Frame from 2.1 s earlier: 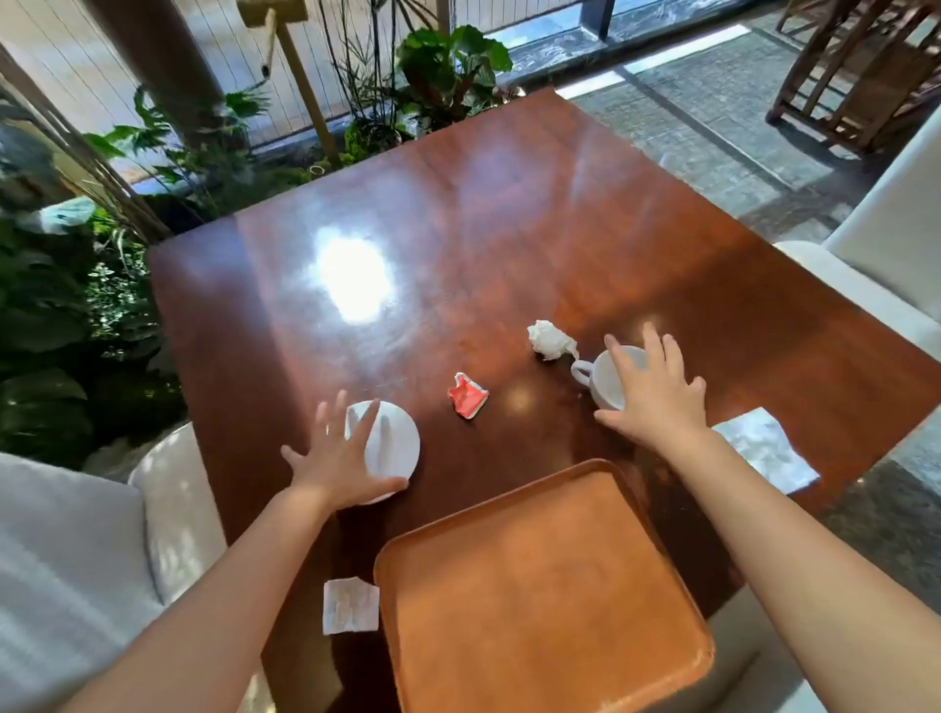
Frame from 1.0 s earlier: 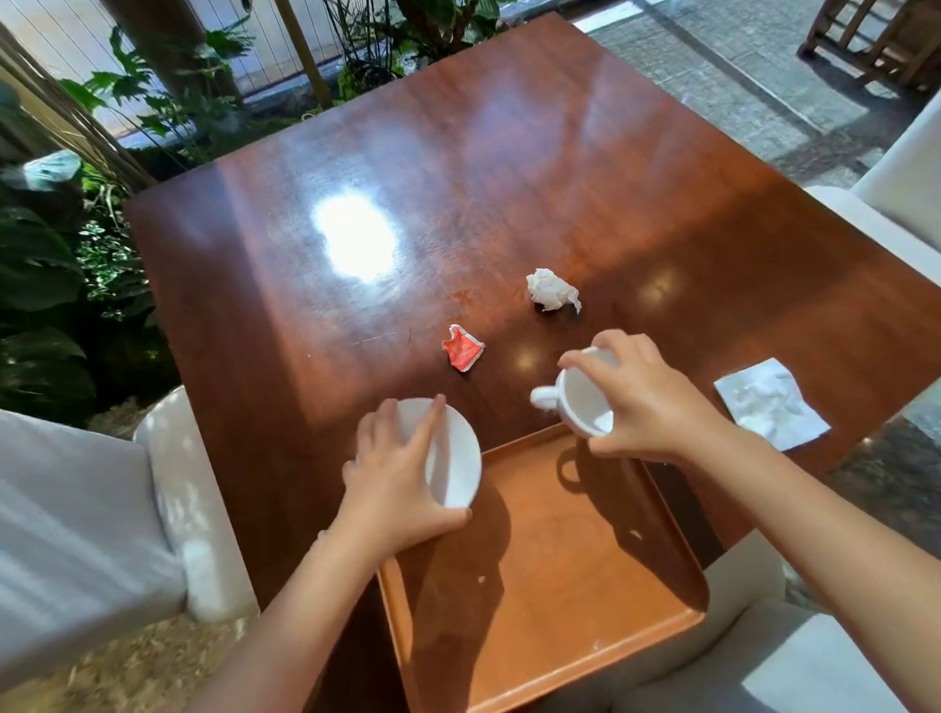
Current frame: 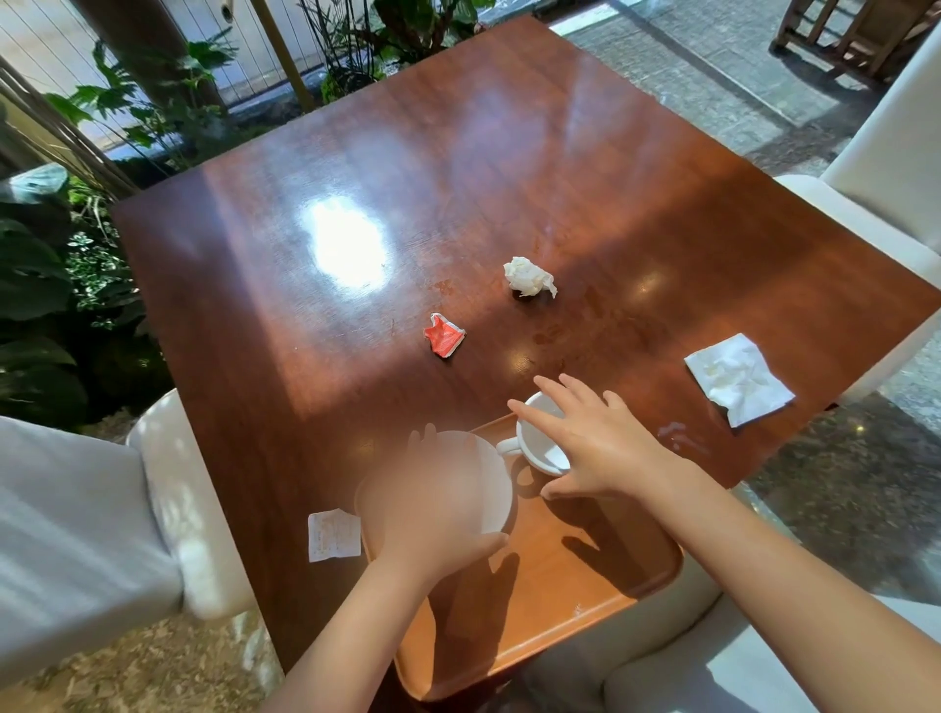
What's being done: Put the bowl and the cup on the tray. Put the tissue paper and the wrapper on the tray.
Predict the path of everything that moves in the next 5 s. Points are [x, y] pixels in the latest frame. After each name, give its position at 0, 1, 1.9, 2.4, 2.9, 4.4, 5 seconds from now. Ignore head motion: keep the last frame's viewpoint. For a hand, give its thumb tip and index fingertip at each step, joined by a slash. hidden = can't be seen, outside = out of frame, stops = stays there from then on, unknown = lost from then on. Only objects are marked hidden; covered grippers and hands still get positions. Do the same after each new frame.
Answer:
crumpled tissue ball: [528, 278] [543, 282] [542, 519] [544, 557] [533, 557] stops
flat white napkin: [738, 379] [724, 367] [656, 481] [602, 518] [617, 519] stops
red wrapper: [444, 335] [444, 335] [444, 335] [444, 335] [444, 335] [426, 355] [438, 489]
white printed wrapper: [334, 535] [334, 535] [334, 535] [334, 535] [334, 535] [332, 527] [361, 558]
left hand: [510, 516]/[471, 426] [530, 289]/[550, 271] [541, 537]/[555, 514] [537, 592]/[555, 561] [540, 603]/[546, 544] [318, 515]/[331, 494] [357, 548]/[366, 542]
right hand: [531, 480]/[512, 394] [731, 398]/[713, 371] [655, 510]/[646, 484] [617, 559]/[608, 536] [615, 557]/[609, 533] [437, 359]/[437, 351] [470, 517]/[454, 502]

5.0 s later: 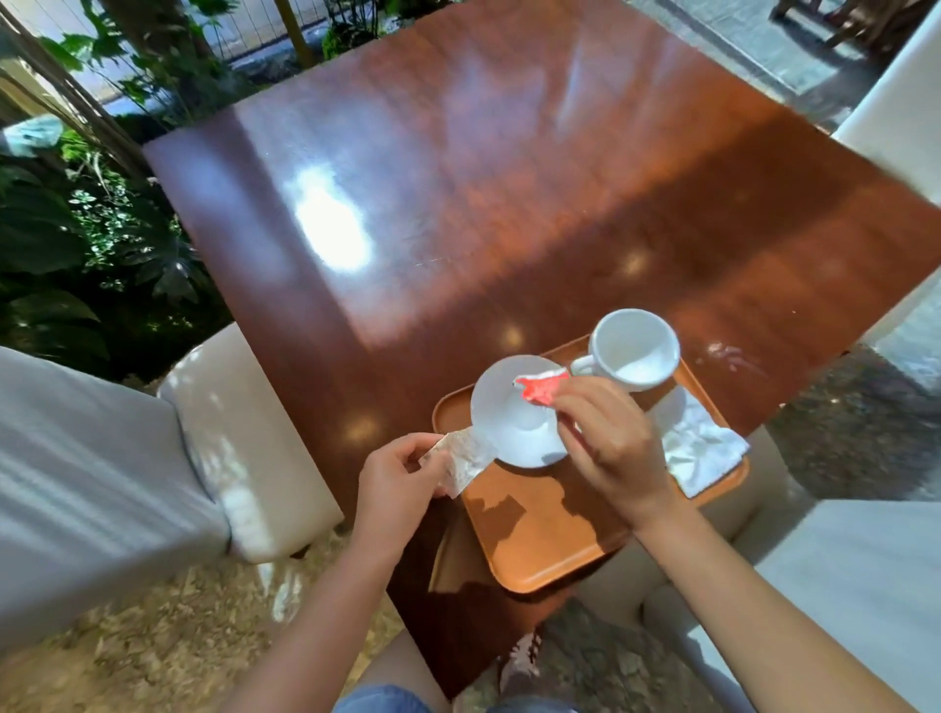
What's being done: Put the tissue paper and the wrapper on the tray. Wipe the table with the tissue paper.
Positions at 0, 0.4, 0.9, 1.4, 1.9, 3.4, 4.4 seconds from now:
flat white napkin: [697, 442] [697, 442] [697, 442] [697, 442] [697, 442] [765, 329] [722, 357]
red wrapper: [541, 387] [564, 502] [451, 421] stops
white printed wrapper: [460, 459] [505, 511] [522, 515] [401, 423] stops
left hand: [451, 453]/[461, 446] [494, 505]/[489, 499] [538, 559]/[522, 509] [549, 568]/[550, 559] [450, 497]/[450, 498] [593, 503]/[601, 445] [595, 499]/[602, 443]
right hand: [572, 412]/[555, 400] [580, 531]/[575, 529] [645, 491]/[633, 461] [733, 469]/[726, 438] [629, 413]/[624, 393] [782, 356]/[769, 332] [685, 386]/[693, 338]

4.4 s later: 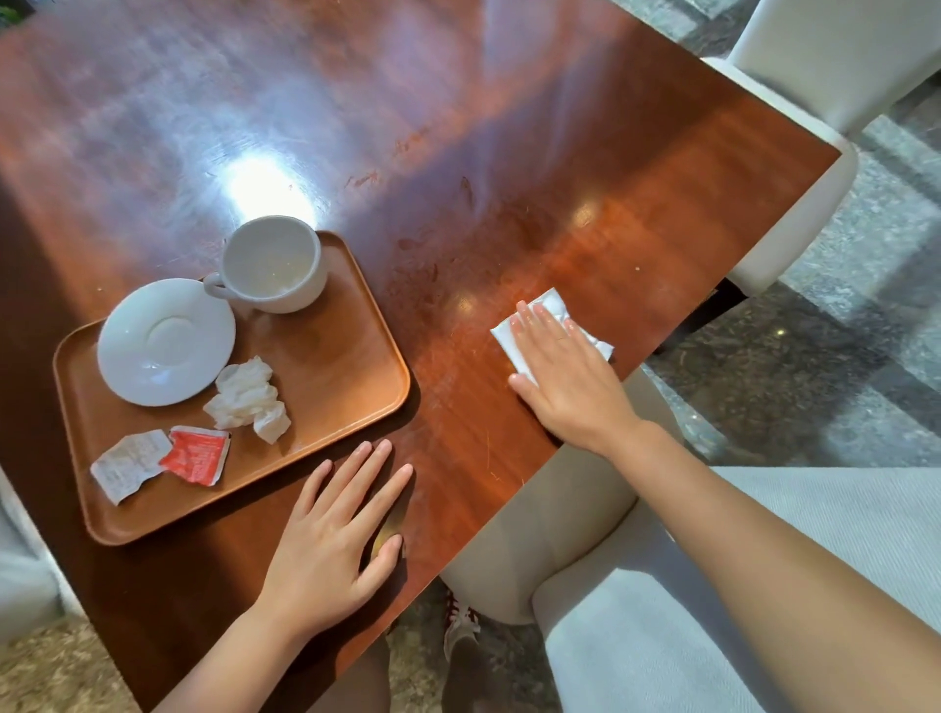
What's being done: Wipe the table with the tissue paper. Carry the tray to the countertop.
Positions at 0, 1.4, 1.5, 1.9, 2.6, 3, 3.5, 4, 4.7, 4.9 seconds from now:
flat white napkin: [550, 335] [464, 474] [445, 491] [410, 589] [296, 365] stops
orange tray: [229, 387] [229, 387] [229, 387] [229, 387] [229, 387] [229, 387] [229, 387] [229, 387] [249, 381] [254, 383]
left hand: [398, 530]/[406, 459] [397, 527]/[406, 459] [397, 528]/[403, 460] [371, 545]/[373, 475] [349, 563]/[352, 491] [350, 561]/[352, 490] [350, 563]/[355, 493] [133, 493]/[122, 433] [79, 441]/[78, 430] [92, 448]/[89, 433]
right hand: [510, 375]/[518, 316] [485, 490]/[480, 443] [468, 510]/[467, 459] [465, 578]/[425, 555] [345, 373]/[339, 344] [335, 383]/[328, 349] [330, 393]/[322, 352] [373, 339]/[371, 304] [394, 325]/[379, 305] [395, 330]/[383, 308]

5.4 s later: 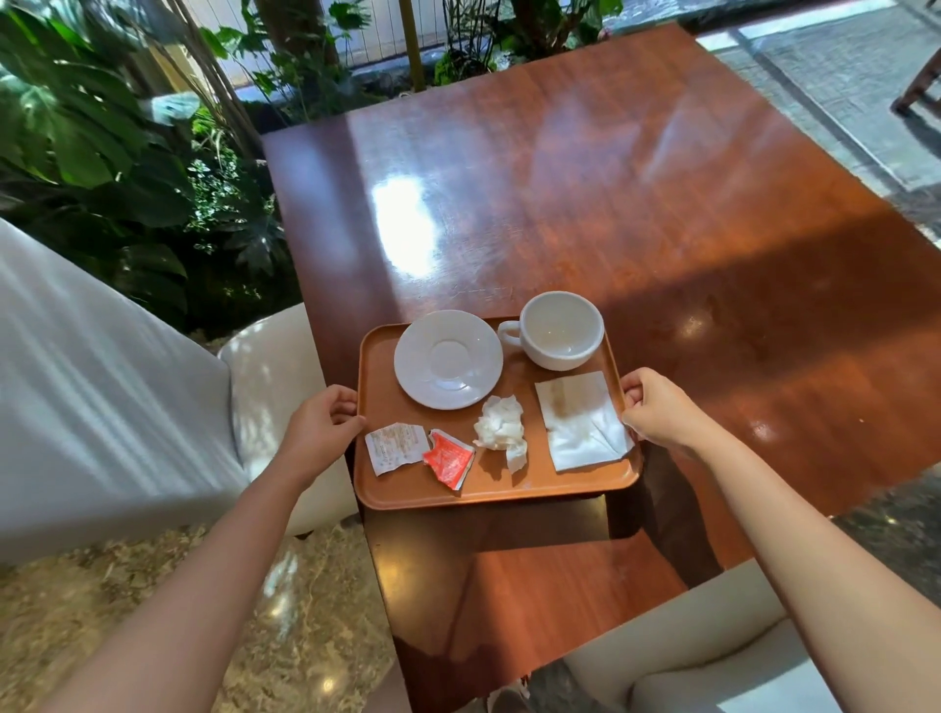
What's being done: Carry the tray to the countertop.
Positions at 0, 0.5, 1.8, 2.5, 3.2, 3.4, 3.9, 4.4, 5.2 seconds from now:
white saucer: [448, 359] [327, 380] outside outside outside outside hidden outside outside
white cup: [560, 329] [477, 303] outside outside outside outside outside outside outside
crumpled tissue ball: [501, 429] [428, 454] outside outside outside outside outside outside outside
flat white napkin: [582, 420] [536, 430] outside outside outside outside outside outside outside
red wrapper: [448, 459] [358, 519] outside outside outside outside outside outside outside
white printed wrapper: [397, 447] [276, 521] outside outside outside outside outside outside outside
orange tray: [496, 413] [413, 441] outside outside outside outside outside outside outside
left hand: [362, 417]/[361, 401] [217, 489]/[213, 468] outside outside outside unknown
right hand: [626, 412]/[616, 392] [601, 399]/[574, 376] outside outside outside outside outside outside outside

